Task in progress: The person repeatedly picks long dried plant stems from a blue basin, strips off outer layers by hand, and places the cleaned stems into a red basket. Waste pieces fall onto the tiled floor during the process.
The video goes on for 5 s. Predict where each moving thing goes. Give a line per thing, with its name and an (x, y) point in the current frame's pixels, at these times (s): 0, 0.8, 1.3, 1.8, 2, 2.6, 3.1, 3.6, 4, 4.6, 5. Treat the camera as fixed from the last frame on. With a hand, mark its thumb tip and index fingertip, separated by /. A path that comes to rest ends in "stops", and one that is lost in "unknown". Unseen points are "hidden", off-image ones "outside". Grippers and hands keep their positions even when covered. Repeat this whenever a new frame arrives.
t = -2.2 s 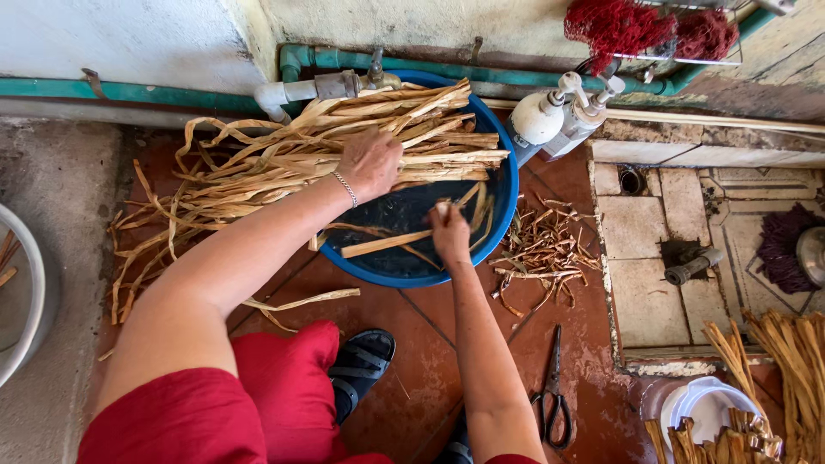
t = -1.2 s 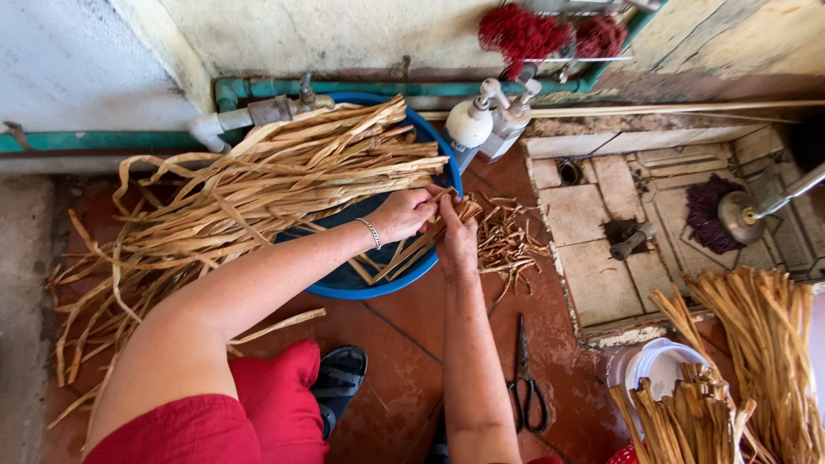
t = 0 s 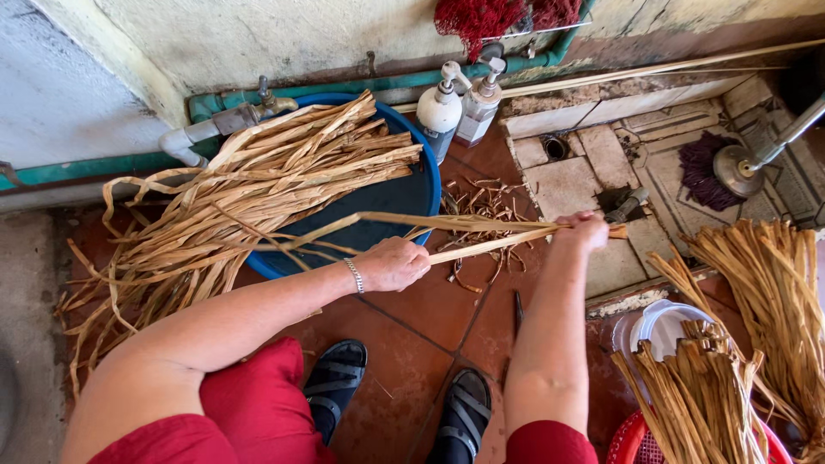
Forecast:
bundle of long dried plant stems: (470, 228) (525, 221) (391, 195) (388, 213) (385, 227) (415, 213) (413, 222) (452, 216) (484, 223) (524, 231) (533, 239)
left hand: (431, 267)/(418, 269) (328, 241)/(328, 227) (326, 205)/(322, 210) (309, 145)/(311, 141) (308, 152)/(307, 148) (398, 197)/(398, 199) (440, 189)/(429, 212) (440, 224)/(433, 245) (431, 241)/(422, 262) (398, 265)/(384, 285) (355, 275)/(341, 293)
right hand: (587, 209)/(589, 209) (705, 214)/(692, 209) (452, 158)/(441, 167) (365, 210)/(364, 216) (379, 197)/(382, 197) (428, 176)/(430, 176) (454, 175)/(438, 176) (513, 184)/(501, 187) (580, 193)/(570, 192) (642, 213)/(635, 207) (684, 244)/(678, 234)

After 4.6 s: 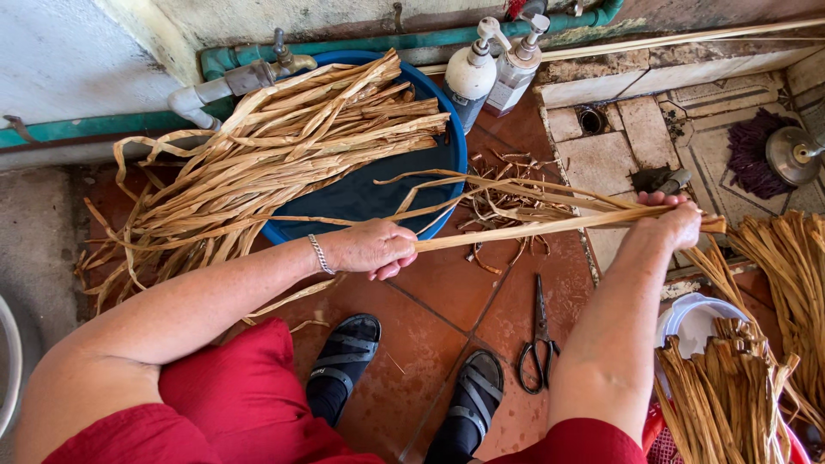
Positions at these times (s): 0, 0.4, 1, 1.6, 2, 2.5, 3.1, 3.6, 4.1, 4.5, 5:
bundle of long dried plant stems: (554, 217) (564, 226) (479, 145) (407, 195) (404, 195) (409, 196) (426, 202) (497, 203) (523, 205) (527, 184) (391, 207)
left hand: (416, 248)/(400, 269) (369, 256)/(354, 274) (380, 238)/(385, 190) (323, 227)/(334, 221) (328, 124)/(329, 122) (386, 146)/(386, 154) (439, 164)/(433, 189) (410, 218)/(397, 237) (366, 223)/(350, 238) (321, 218)/(326, 219) (341, 159)/(337, 154)
right hand: (687, 203)/(680, 196) (731, 239)/(727, 229) (590, 94)/(570, 107) (376, 201)/(370, 187) (432, 134)/(426, 143) (422, 141)/(412, 140) (475, 142)/(457, 154) (626, 171)/(616, 171) (694, 202)/(682, 194) (724, 157)/(700, 153) (412, 156)/(401, 158)

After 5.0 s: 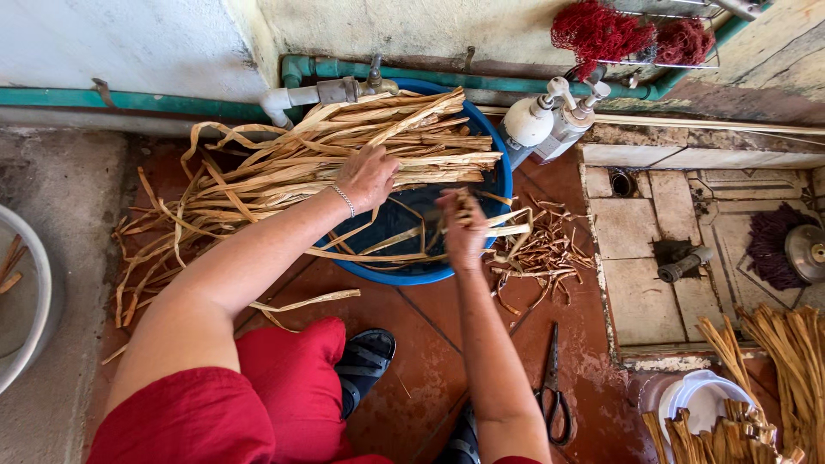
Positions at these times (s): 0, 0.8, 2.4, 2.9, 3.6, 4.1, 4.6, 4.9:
bundle of long dried plant stems: (432, 238) (470, 235) (524, 276) (544, 261) (578, 261) (579, 270) (588, 264) (599, 230)
left hand: (392, 184)/(388, 178) (445, 228)/(440, 220) (542, 246)/(529, 240) (515, 277)/(495, 281) (448, 250)/(438, 250) (406, 249)/(388, 251) (370, 222)/(369, 222) (397, 254)/(419, 233)
right hand: (462, 195)/(451, 195) (513, 196)/(501, 194) unknown

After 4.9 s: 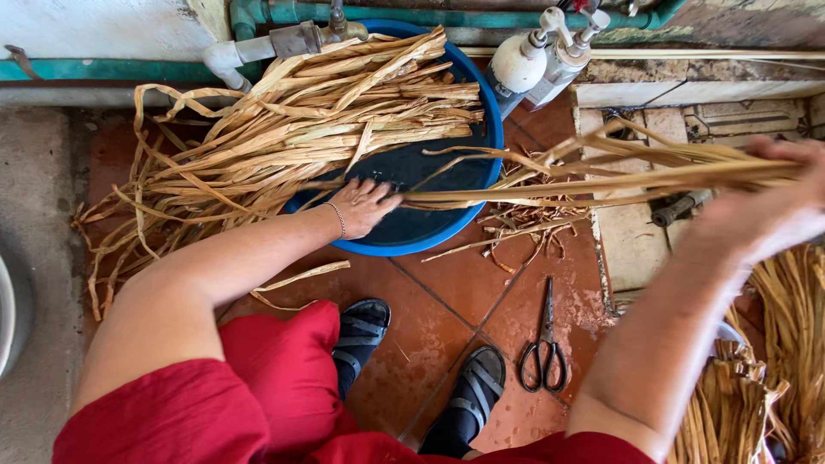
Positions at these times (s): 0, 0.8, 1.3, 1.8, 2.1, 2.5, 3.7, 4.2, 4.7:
bundle of long dried plant stems: (593, 180) (471, 186) (498, 103) (577, 54) (470, 173) (404, 200) (559, 153) (543, 150) outside
left hand: (382, 218)/(403, 195) (368, 204)/(363, 210) (504, 173)/(521, 63) (415, 113)/(410, 112) (386, 151)/(372, 109) (339, 214)/(339, 208) outside/(645, 1) unknown
right hand: outside/(811, 138) (394, 182)/(396, 174) outside unknown

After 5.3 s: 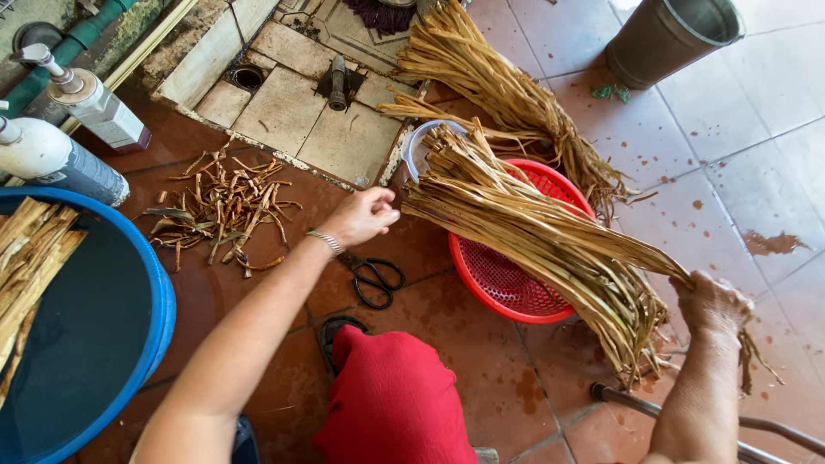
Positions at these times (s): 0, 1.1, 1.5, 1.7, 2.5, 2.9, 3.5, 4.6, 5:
bundle of long dried plant stems: (567, 229) (552, 219) (350, 145) stops
thin bunch of dried plant stems: hidden hidden hidden hidden hidden (89, 305) (93, 287) (170, 253) (174, 236)
left hand: (396, 213)/(392, 199) (169, 300)/(166, 288) (107, 295)/(101, 283) (1, 294)/(15, 291) outside (83, 306)/(77, 297) (79, 253)/(101, 261) (138, 286)/(142, 298) (116, 301)/(119, 319)
right hand: (667, 281)/(689, 284) (481, 205)/(522, 156) (479, 203)/(495, 143) (427, 168)/(435, 126) (104, 303)/(98, 291) (71, 265)/(70, 278) (85, 236)/(75, 253) (249, 121)/(228, 116) (273, 101)/(251, 92)

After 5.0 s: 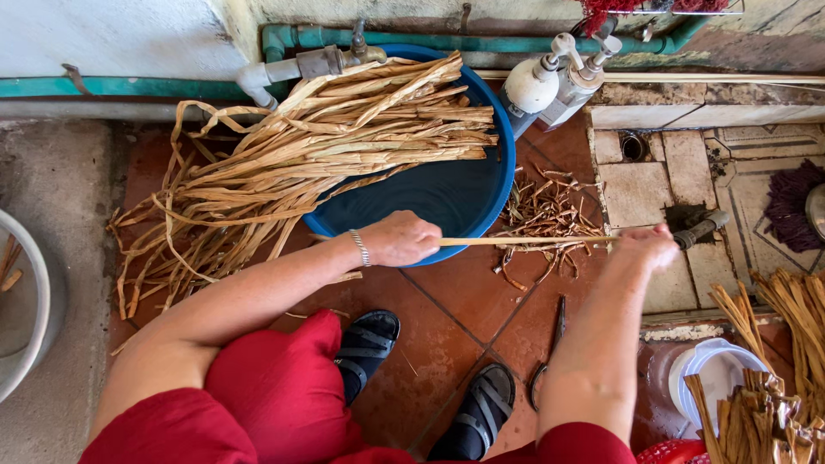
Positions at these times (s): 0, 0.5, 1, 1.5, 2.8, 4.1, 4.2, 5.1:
thin bunch of dried plant stems: (496, 241) (513, 254) (459, 212) (420, 238) (427, 232) (468, 224) (467, 222) (432, 198)
left hand: (436, 247)/(420, 255) (397, 251)/(386, 259) (366, 223)/(334, 211) (400, 202)/(392, 206) (384, 205)/(385, 196) (437, 225)/(423, 241) (430, 224)/(415, 240) (350, 234)/(352, 228)
right hand: (668, 241)/(666, 222) (712, 266)/(719, 248) (613, 167)/(596, 166) (446, 188)/(441, 188) (521, 178)/(521, 179) (609, 202)/(603, 200) (623, 205)/(616, 201) (540, 162)/(533, 166)

